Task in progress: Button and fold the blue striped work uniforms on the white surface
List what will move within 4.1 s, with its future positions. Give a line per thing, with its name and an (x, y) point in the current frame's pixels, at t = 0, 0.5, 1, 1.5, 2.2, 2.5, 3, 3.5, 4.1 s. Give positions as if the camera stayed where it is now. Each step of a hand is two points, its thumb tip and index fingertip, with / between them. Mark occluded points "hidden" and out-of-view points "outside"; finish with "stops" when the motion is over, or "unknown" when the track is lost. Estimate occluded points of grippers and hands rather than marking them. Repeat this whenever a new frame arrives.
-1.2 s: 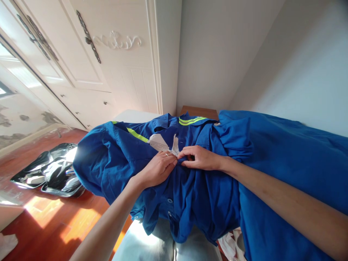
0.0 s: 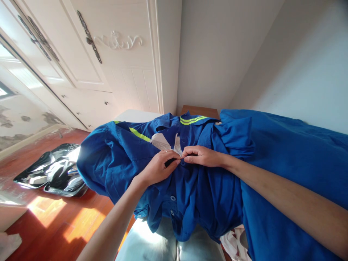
left hand: (180, 161)/(183, 162) (183, 165)/(183, 159) (183, 167)/(183, 155) (163, 161)/(177, 153) (152, 142)/(156, 143) (158, 144)/(163, 146) (151, 135)/(146, 133) (150, 75)/(149, 86) (155, 138)/(162, 126)
right hand: (184, 160)/(183, 162) (183, 160)/(183, 162) (183, 156)/(182, 151) (187, 164)/(184, 167) (189, 155)/(184, 155) (190, 152)/(187, 155) (189, 152)/(185, 151) (192, 153)/(190, 135) (191, 146)/(185, 130)

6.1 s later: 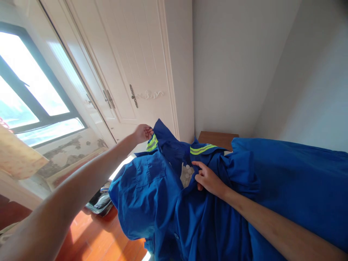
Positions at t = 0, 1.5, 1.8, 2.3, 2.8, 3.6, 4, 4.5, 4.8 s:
blue work shirt with neon stripes: (179, 203) (183, 202) (189, 197) (187, 193) stops
right hand: (196, 178)/(191, 163) (206, 177)/(198, 175) (209, 170)/(196, 169) (201, 163)/(192, 159) (198, 164)/(194, 160) (200, 167)/(197, 167) (198, 169)/(195, 166) (199, 170)/(190, 159) (199, 169)/(191, 157)

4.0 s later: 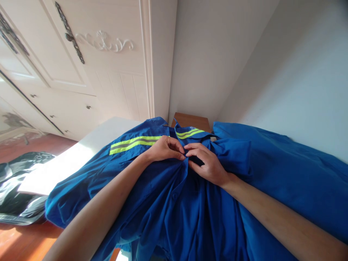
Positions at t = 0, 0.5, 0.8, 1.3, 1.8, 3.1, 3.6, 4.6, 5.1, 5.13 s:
left hand: (185, 160)/(184, 154) (188, 157)/(184, 155) (188, 161)/(183, 153) (186, 153)/(180, 149) (186, 156)/(183, 150) (186, 160)/(181, 154) (186, 155)/(178, 148) (186, 157)/(177, 151) stops
right hand: (188, 161)/(186, 158) (188, 161)/(181, 149) (188, 160)/(181, 147) (186, 160)/(184, 149) (187, 160)/(183, 156) (184, 159)/(181, 153) (185, 157)/(182, 151) (187, 157)/(186, 155) (186, 158)/(184, 153) (186, 158)/(184, 153)

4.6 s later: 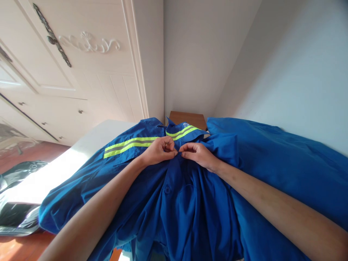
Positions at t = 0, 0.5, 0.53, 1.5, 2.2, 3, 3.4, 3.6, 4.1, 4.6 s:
left hand: (179, 155)/(170, 149) (176, 153)/(169, 150) (176, 154)/(169, 151) (178, 155)/(173, 151) (178, 153)/(172, 147) (164, 144)/(170, 147) (154, 145)/(161, 141) (151, 148)/(161, 143) (156, 136)/(159, 137) (160, 137)/(160, 139)
right hand: (180, 155)/(179, 153) (179, 155)/(177, 151) (179, 156)/(177, 151) (179, 153)/(176, 153) (176, 160)/(177, 155) (182, 156)/(176, 150) (189, 156)/(183, 155) (191, 156)/(181, 150) (187, 160)/(169, 157) (180, 156)/(170, 149)

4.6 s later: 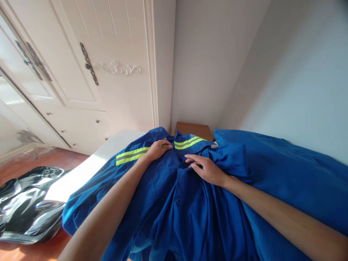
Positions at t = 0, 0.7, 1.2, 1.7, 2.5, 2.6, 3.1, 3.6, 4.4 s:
right hand: (192, 164)/(183, 157) (177, 149)/(171, 149) (176, 135)/(174, 135) (174, 148)/(166, 142) (174, 149)/(167, 147) (174, 148)/(170, 149) (170, 148)/(169, 147) (170, 149)/(166, 139) (165, 152)/(166, 142)

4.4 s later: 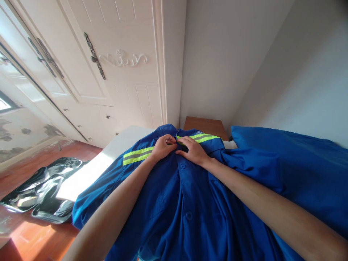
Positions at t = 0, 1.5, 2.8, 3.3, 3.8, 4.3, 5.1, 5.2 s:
left hand: (177, 146)/(175, 143) (177, 146)/(173, 140) (176, 146)/(180, 145) (177, 143)/(178, 146) (178, 143)/(177, 147) (182, 149)/(179, 147) (166, 141)/(168, 139) (169, 144)/(171, 139)
right hand: (175, 152)/(175, 141) (180, 144)/(174, 142) (181, 144)/(179, 146) (181, 144)/(178, 146) (179, 143)/(180, 148) (180, 142)/(182, 149) (182, 148)/(182, 150) (184, 150)/(177, 146)

